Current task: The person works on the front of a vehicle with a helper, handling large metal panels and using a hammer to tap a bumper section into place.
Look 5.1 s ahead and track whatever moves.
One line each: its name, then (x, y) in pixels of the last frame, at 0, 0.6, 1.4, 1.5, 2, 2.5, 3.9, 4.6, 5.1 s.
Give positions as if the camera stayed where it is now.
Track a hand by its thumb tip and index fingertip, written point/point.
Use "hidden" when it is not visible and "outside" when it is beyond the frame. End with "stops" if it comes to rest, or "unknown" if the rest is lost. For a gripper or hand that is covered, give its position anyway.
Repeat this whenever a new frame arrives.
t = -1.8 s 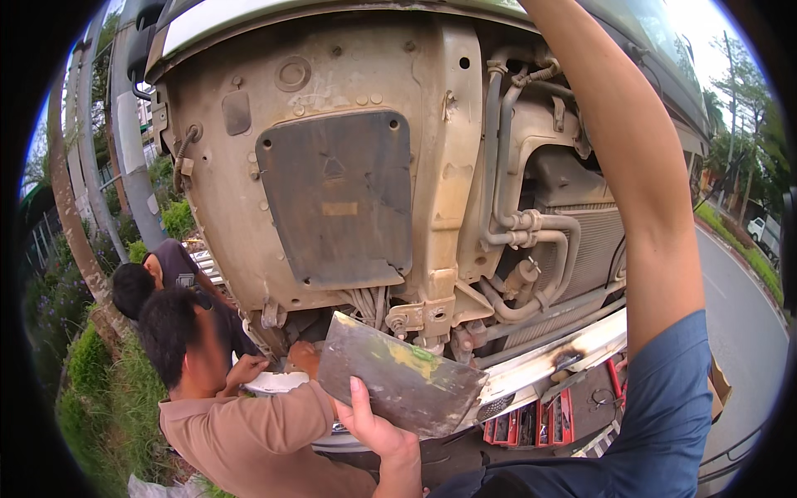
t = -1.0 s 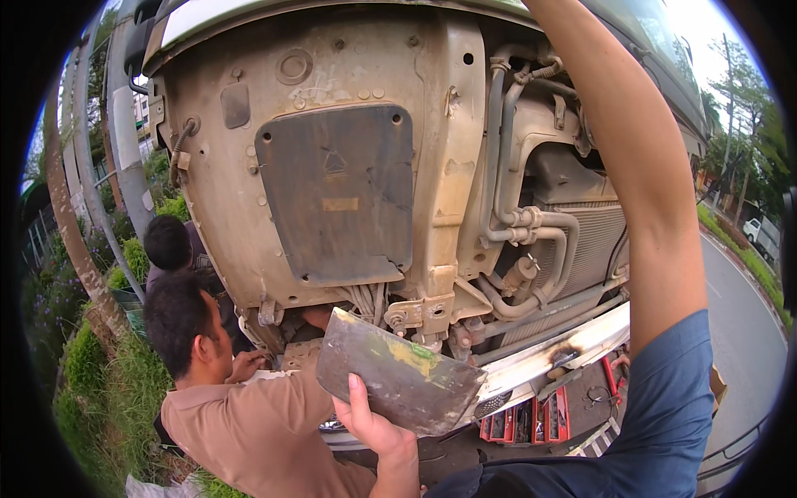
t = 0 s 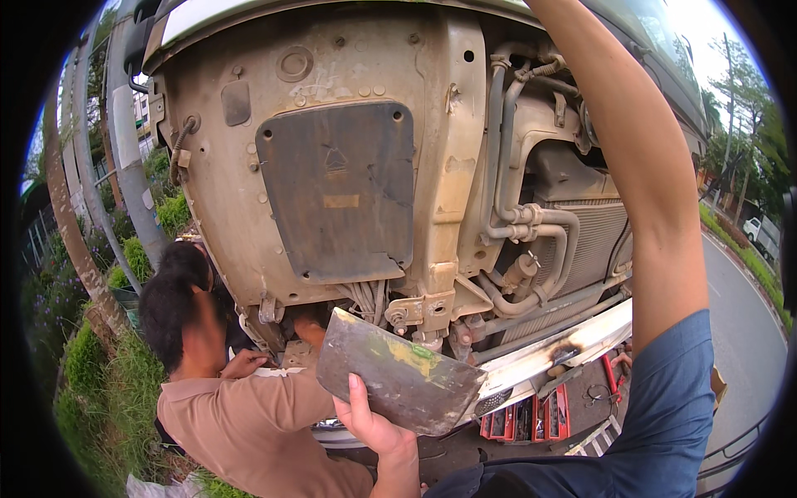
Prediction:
large metal putty plate with yellow-green smears: (398, 375) (395, 375) (393, 376) (393, 375) (392, 376) (394, 376) (490, 332) (500, 343) (526, 353)
left hand: (351, 380)/(343, 357) (350, 379)/(339, 357) (349, 380)/(341, 359) (348, 381)/(338, 358) (348, 380)/(336, 357) (349, 380)/(338, 356) (478, 350)/(459, 339) (504, 363)/(487, 352) (519, 374)/(539, 357)
right hand: outside outside outside outside outside outside (569, 330)/(563, 321) (564, 329)/(557, 318) (561, 332)/(556, 315)

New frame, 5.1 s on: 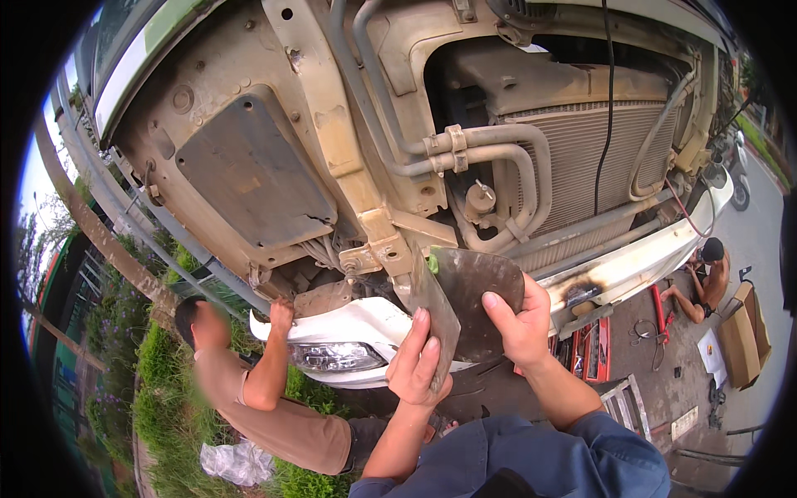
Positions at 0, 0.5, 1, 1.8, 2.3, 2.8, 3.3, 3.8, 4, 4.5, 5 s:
large metal putty plate with yellow-green smears: (435, 326) (414, 369) (422, 395) (408, 381) (399, 380) (397, 390) (407, 390) (458, 375) (448, 383) (415, 387) (411, 381)
dark metal putty spreader with green corner: (479, 299) (498, 286) (475, 303) (376, 323) (367, 321) (358, 336) (373, 329) (430, 300) (444, 249) outside hidden
left hand: (439, 347)/(434, 338) (408, 381)/(400, 370) (392, 393)/(393, 382) (382, 381)/(381, 362) (374, 381)/(371, 361) (367, 391)/(365, 373) (380, 392)/(375, 371) (430, 372)/(431, 352) (425, 377)/(423, 355) (391, 384)/(391, 372) unknown
right hand: (484, 302)/(479, 278) (507, 281)/(505, 261) (483, 293)/(481, 275) outside outside outside (409, 105)/(387, 58) (438, 311)/(425, 289) (457, 253)/(445, 224) outside outside

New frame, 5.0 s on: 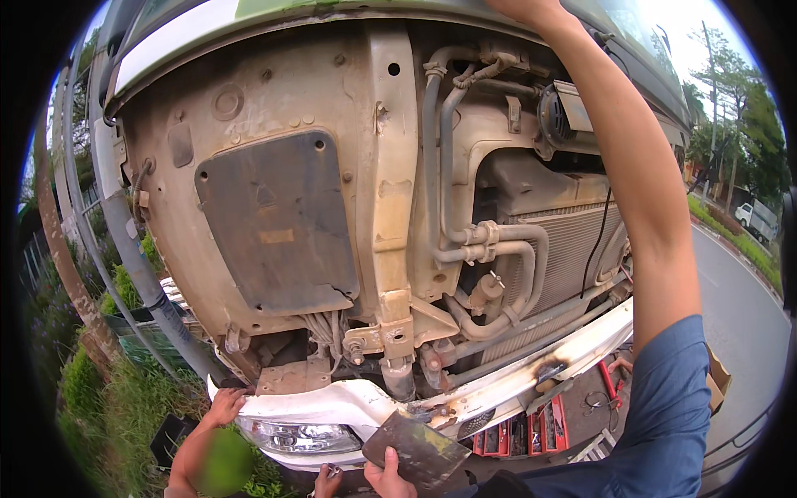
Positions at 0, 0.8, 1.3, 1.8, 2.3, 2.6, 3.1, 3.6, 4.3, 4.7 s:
large metal putty plate with yellow-green smears: (420, 452) (411, 443) (407, 444) (405, 445) (415, 428) (418, 395) (435, 360) (459, 371) (495, 417) (482, 434)
dark metal putty spreader with green corner: hidden hidden hidden hidden (467, 50) (520, 219) (524, 365) (536, 369) (549, 402) (549, 419)
right hand: outside outside outside outside (499, 63)/(481, 47) (554, 211)/(542, 182) (533, 366)/(521, 354) (559, 347)/(553, 344) (561, 393)/(554, 386) (561, 399)/(554, 394)

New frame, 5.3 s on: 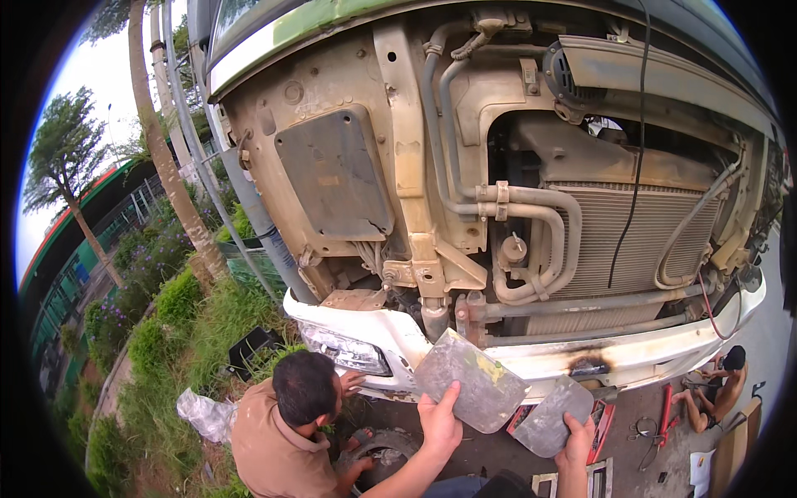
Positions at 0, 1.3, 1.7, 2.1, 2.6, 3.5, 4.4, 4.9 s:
large metal putty plate with yellow-green smears: (471, 382) (412, 379) (427, 379) (437, 379) (444, 379) (467, 386) (430, 400) (424, 395)
dark metal putty spreader with green corner: (553, 417) (498, 394) (497, 394) (499, 394) (505, 392) (502, 384) hidden hidden
left hand: (457, 384)/(450, 373) (405, 391)/(403, 383) (421, 391)/(418, 383) (431, 392)/(429, 384) (439, 392)/(436, 380) (461, 407)/(457, 387) (422, 411)/(423, 401) (417, 405)/(417, 394)
right hand: (567, 414)/(572, 401) (508, 389)/(510, 376) (508, 390)/(512, 376) (511, 391)/(515, 377) (514, 388)/(520, 372) (503, 385)/(508, 362) outside outside

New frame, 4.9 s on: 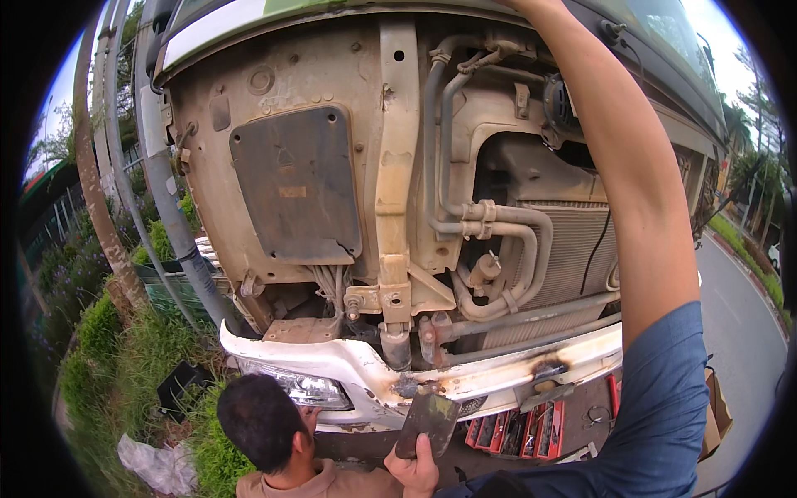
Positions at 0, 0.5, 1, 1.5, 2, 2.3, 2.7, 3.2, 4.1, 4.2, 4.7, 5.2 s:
large metal putty plate with yellow-green smears: (427, 426) (435, 421) (433, 426) (418, 426) (461, 423) (476, 426) (474, 414) (471, 416) (432, 456) (424, 451) (406, 435) (379, 410)
dark metal putty spreader with green corner: hidden hidden hidden (519, 162) (533, 403) (542, 457) (546, 460) (563, 427) hidden hidden hidden (510, 35)
left hand: (422, 437)/(417, 426) (429, 434)/(430, 422) (426, 439)/(425, 428) (400, 430)/(386, 413) (438, 423)/(417, 407) (456, 422)/(440, 411) (459, 415)/(444, 405) (454, 414)/(443, 404) (412, 459)/(399, 446) (403, 455)/(389, 443) (386, 439)/(374, 426) (362, 420)/(344, 404)
right hand: outside (488, 5)/outside outside (554, 150)/(543, 120) (552, 402)/(536, 391) (551, 438)/(542, 434) (557, 431)/(550, 431) (574, 403)/(567, 399) (425, 4)/(419, 5) outside outside (507, 28)/(509, 17)

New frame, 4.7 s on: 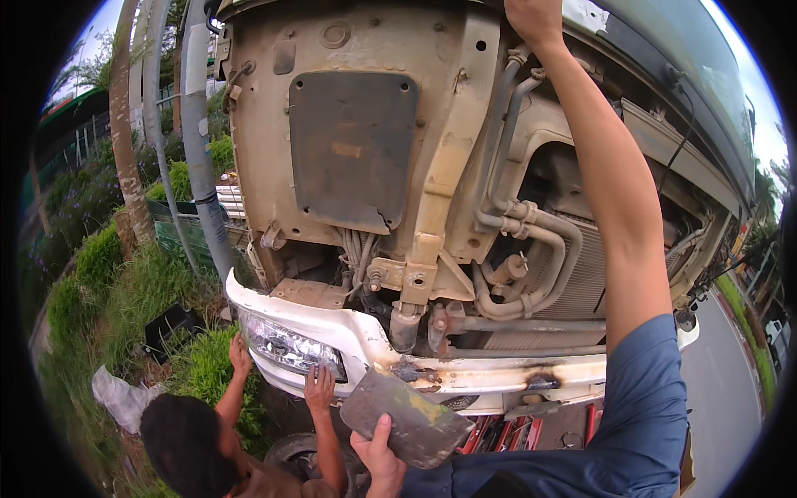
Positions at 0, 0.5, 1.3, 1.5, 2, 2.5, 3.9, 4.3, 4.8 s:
large metal putty plate with yellow-green smears: (406, 417) (388, 386) (423, 379) (425, 366) (428, 355) (412, 355) (412, 348) (408, 352) (403, 357)
dark metal putty spreader with green corner: hidden (593, 56) (463, 359) (464, 348) (546, 12) outside outside outside outside
left hand: (386, 418)/(374, 402) (369, 393)/(352, 374) (421, 383)/(418, 373) (416, 387)/(419, 374) (417, 382)/(412, 369) (409, 367)/(408, 363) (408, 359)/(408, 355) (403, 363)/(403, 361) (395, 361)/(394, 354)
right hand: outside (593, 50)/(595, 40) (473, 351)/(469, 324) (474, 340)/(470, 313) (526, 24)/(500, 8) outside (492, 12)/outside (483, 3)/outside (509, 9)/(478, 2)

